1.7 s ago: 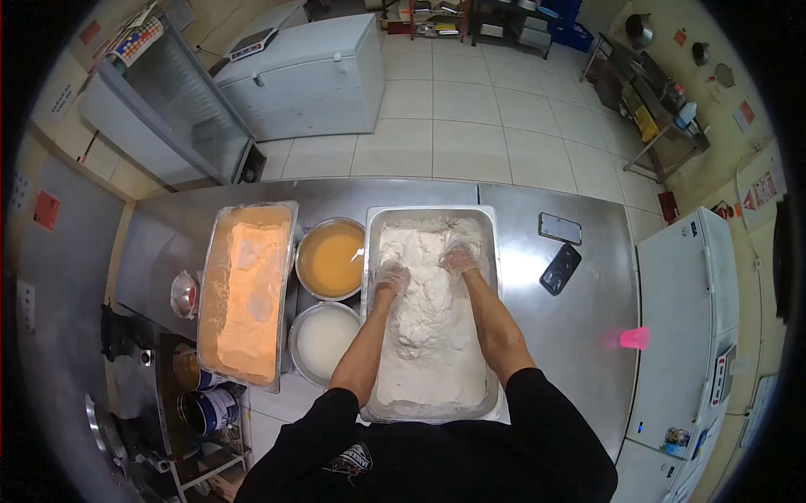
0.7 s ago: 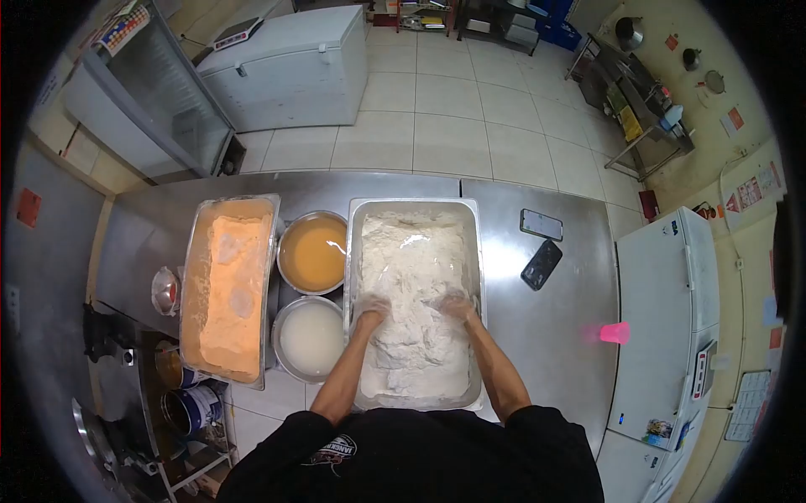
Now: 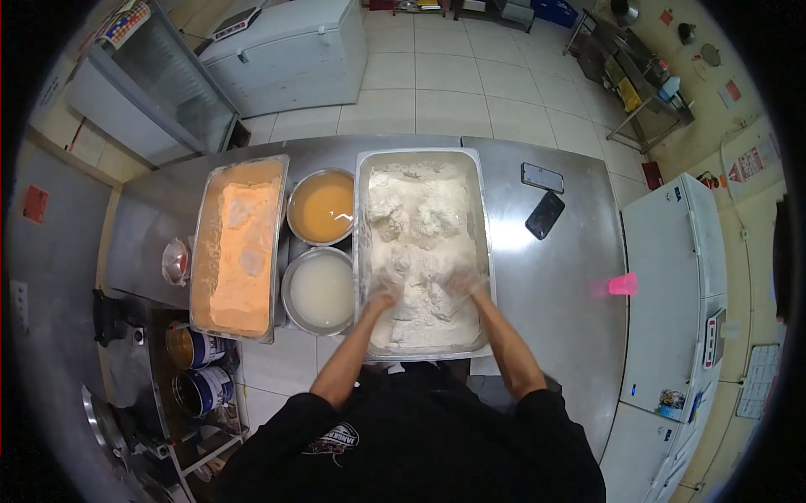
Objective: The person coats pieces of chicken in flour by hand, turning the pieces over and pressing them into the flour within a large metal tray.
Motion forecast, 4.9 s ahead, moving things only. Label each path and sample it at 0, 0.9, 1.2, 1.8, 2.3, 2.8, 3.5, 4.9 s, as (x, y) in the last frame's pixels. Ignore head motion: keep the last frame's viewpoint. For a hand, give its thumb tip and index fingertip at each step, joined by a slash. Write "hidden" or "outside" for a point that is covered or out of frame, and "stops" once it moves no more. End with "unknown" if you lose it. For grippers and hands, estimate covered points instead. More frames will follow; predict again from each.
flour-coated chicken pieces: (418, 258) (421, 236) (420, 253) (416, 234) (415, 232) (416, 248) (418, 289) (416, 230)
left hand: (393, 289)/(392, 281) (401, 307)/(404, 304) (398, 276)/(413, 279) (404, 291)/(405, 293) (391, 208)/(388, 208) (392, 213)/(383, 218) (398, 267)/(394, 272) (403, 296)/(410, 294)
right hand: (458, 267)/(447, 269) (438, 316)/(437, 308) (440, 280)/(436, 275) (439, 301)/(439, 303) (431, 208)/(435, 206) (433, 207)/(431, 204) (450, 257)/(444, 253) (438, 290)/(429, 291)

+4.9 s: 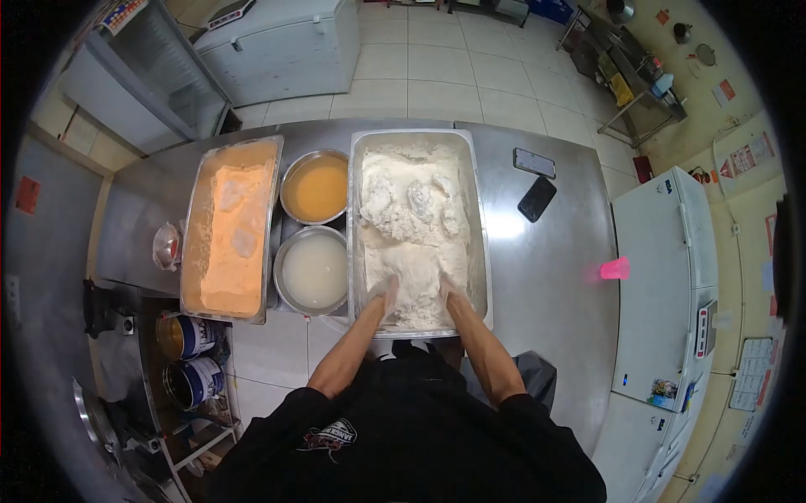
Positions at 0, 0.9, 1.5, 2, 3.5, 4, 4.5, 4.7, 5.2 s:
flour-coated chicken pieces: (411, 207) (419, 211) (415, 218) (413, 232) (412, 200) (410, 225) (404, 200) (410, 202) (402, 219)
left hand: (397, 275)/(403, 274) (367, 222)/(361, 218) (387, 191)/(382, 188) (396, 203)/(388, 206) (389, 262)/(390, 261) (387, 244)/(397, 246) (398, 278)/(396, 280) (384, 225)/(382, 226) (394, 191)/(387, 195)
right hand: (433, 268)/(423, 269) (447, 223)/(446, 224) (432, 187)/(434, 190) (429, 209)/(434, 200) (432, 261)/(442, 260) (433, 242)/(426, 246) (433, 285)/(435, 282) (441, 224)/(444, 223) (425, 193)/(427, 194)

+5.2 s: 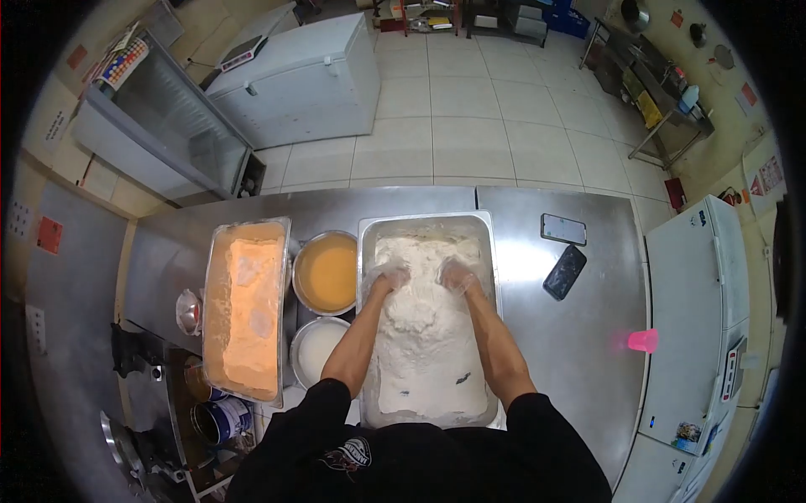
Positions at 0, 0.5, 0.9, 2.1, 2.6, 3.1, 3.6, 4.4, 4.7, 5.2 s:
flour-coated chicken pieces: (421, 299) (407, 317) (425, 358) (427, 331) (429, 316) (432, 296) (426, 292) (421, 336) (428, 354) (430, 329)
left hand: (409, 278)/(402, 279) (398, 274)/(392, 271) (398, 343)/(398, 341) (402, 348)/(409, 351) (409, 355)/(413, 358) (414, 368)/(416, 365) (404, 267)/(400, 264) (405, 300)/(399, 296) (398, 338)/(396, 337) (400, 347)/(396, 349)
right hand: (444, 273)/(446, 272) (415, 286)/(416, 285) (456, 329)/(459, 326) (462, 351)/(463, 348) (457, 357)/(458, 359) (463, 363)/(463, 366) (444, 269)/(444, 267) (436, 298)/(440, 293) (449, 327)/(453, 327) (452, 339)/(461, 337)

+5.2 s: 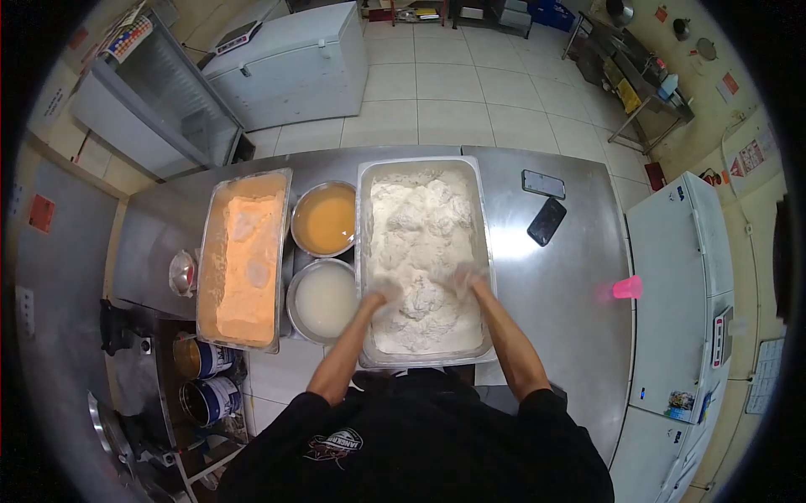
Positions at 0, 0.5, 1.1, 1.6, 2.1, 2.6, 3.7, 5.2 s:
flour-coated chicken pieces: (423, 270) (420, 280) (421, 269) (420, 237) (419, 222) (417, 269) (421, 287) (422, 268)
left hand: (396, 284)/(392, 288) (391, 269)/(402, 272) (404, 311)/(406, 315) (410, 319)/(411, 322) (387, 225)/(383, 224) (403, 242)/(402, 242) (394, 273)/(398, 274) (408, 305)/(413, 310)
right hand: (446, 273)/(454, 274) (437, 272)/(432, 278) (433, 299)/(429, 303) (449, 320)/(452, 321) (442, 230)/(446, 230) (433, 235)/(434, 234) (440, 249)/(436, 248) (441, 283)/(431, 284)

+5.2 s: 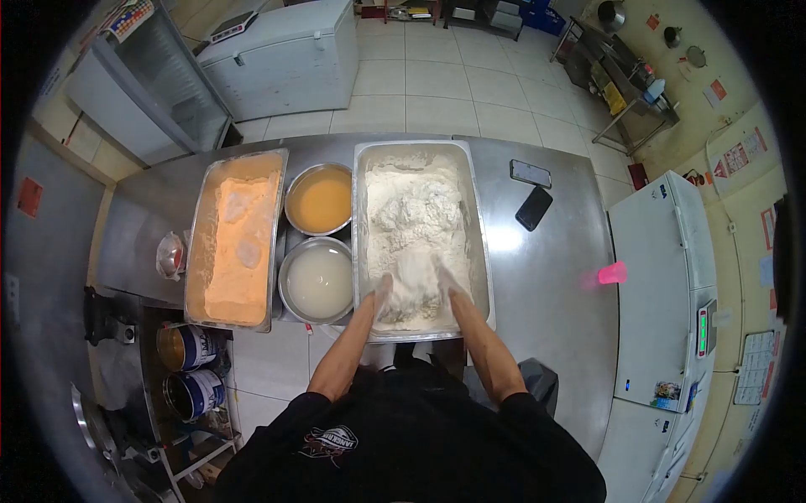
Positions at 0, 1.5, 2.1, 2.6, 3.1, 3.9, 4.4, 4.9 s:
flour-coated chicken pieces: (417, 245) (410, 257) (415, 250) (416, 245) (415, 253) (415, 229) (415, 234) (416, 227)
left hand: (402, 283)/(407, 288) (384, 242)/(379, 242) (389, 232)/(384, 234) (387, 238)/(387, 242) (397, 286)/(392, 284) (400, 304)/(397, 302) (383, 267)/(390, 270) (403, 257)/(399, 260)
right hand: (437, 258)/(426, 261) (426, 207)/(424, 208) (431, 226)/(431, 229) (437, 227)/(433, 224) (436, 264)/(446, 261) (429, 292)/(431, 286) (444, 254)/(441, 253) (444, 239)/(445, 238)

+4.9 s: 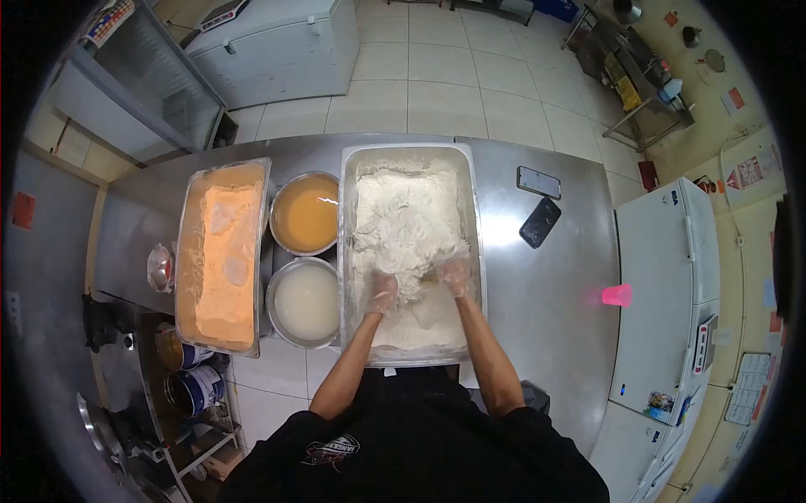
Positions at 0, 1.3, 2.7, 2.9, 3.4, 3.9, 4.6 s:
flour-coated chicken pieces: (409, 246) (409, 266) (407, 244) (411, 241) (410, 260) (408, 260) (411, 243)
left hand: (394, 279)/(390, 280) (383, 246)/(377, 237) (380, 275)/(376, 273) (390, 319)/(382, 312) (386, 300)/(385, 300) (377, 291)/(381, 287) (382, 323)/(380, 325)
right hand: (438, 266)/(439, 264) (437, 238)/(439, 236) (441, 270)/(442, 267) (433, 317)/(437, 311) (445, 272)/(437, 270) (436, 298)/(433, 293) (444, 312)/(450, 310)

